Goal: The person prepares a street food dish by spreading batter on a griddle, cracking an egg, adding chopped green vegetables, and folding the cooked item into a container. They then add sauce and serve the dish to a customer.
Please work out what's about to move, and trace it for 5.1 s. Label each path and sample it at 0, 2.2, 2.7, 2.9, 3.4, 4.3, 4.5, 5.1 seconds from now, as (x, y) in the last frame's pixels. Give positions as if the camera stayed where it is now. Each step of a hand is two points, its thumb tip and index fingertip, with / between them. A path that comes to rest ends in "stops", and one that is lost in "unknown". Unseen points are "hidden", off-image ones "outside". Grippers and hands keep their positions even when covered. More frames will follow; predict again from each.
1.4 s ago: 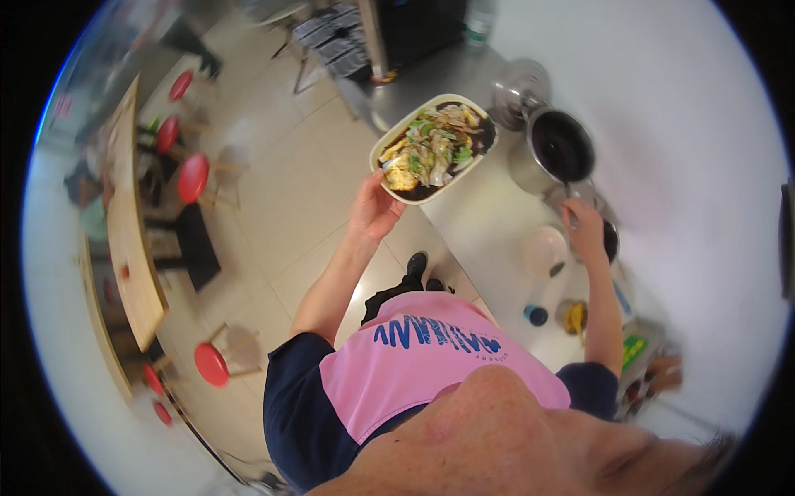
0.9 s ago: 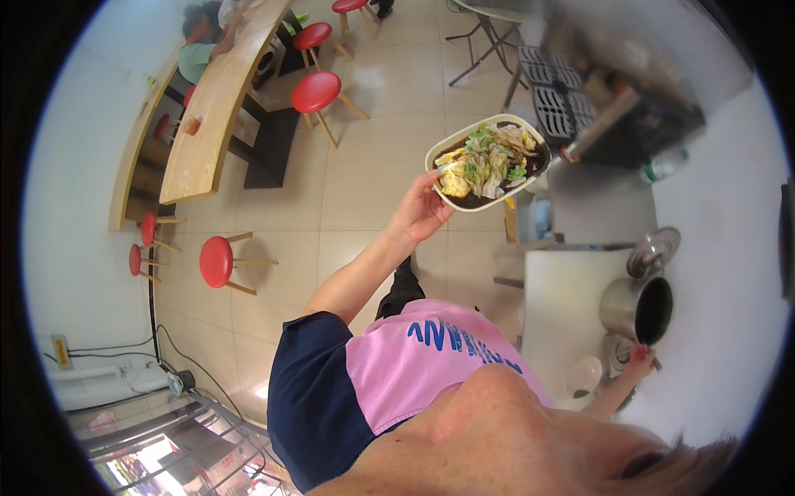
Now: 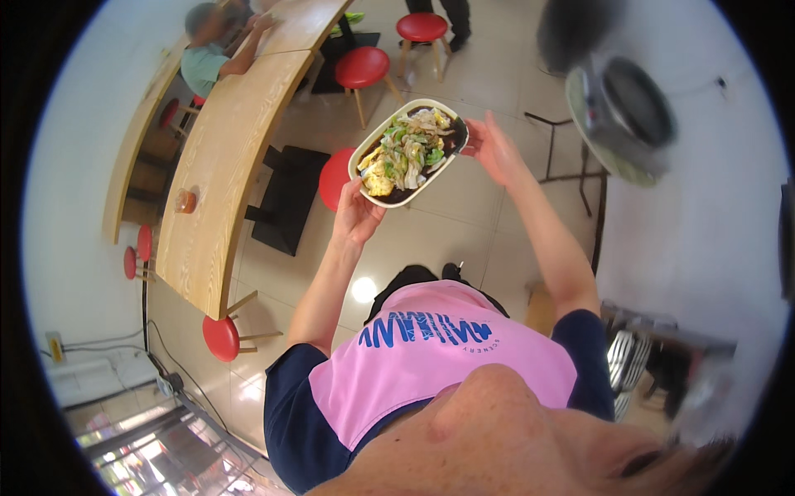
cream oval food container with egg and greens: (407, 153) (432, 132) (432, 132) (432, 132) hidden hidden hidden hidden
left hand: (358, 176)/(373, 165) (346, 320)/(361, 325) outside outside outside outside outside outside
right hand: (490, 113)/(457, 123) (497, 217)/(491, 214) (339, 480)/(338, 477) outside outside outside outside outside

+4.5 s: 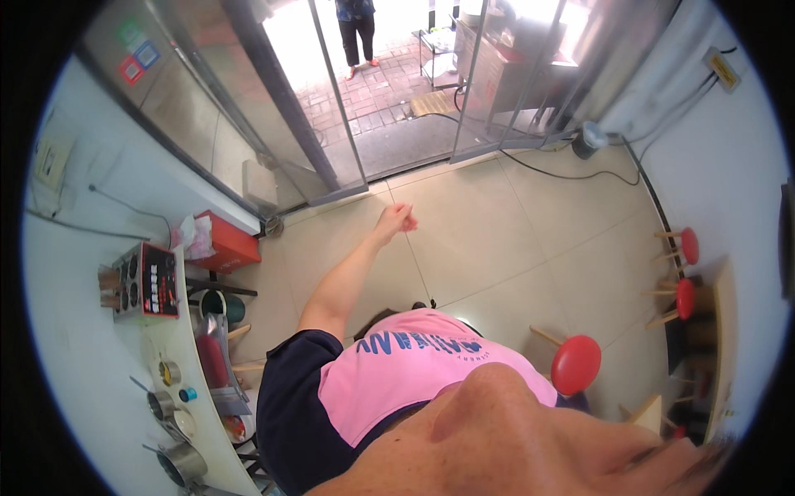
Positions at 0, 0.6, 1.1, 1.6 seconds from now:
left hand: (405, 206)/(409, 214) (444, 64)/(460, 70) (396, 37)/(400, 38) (366, 19)/(370, 19)
right hand: (504, 348)/(501, 349) (438, 40)/(432, 40) (387, 4)/(380, 6) (351, 15)/(351, 13)

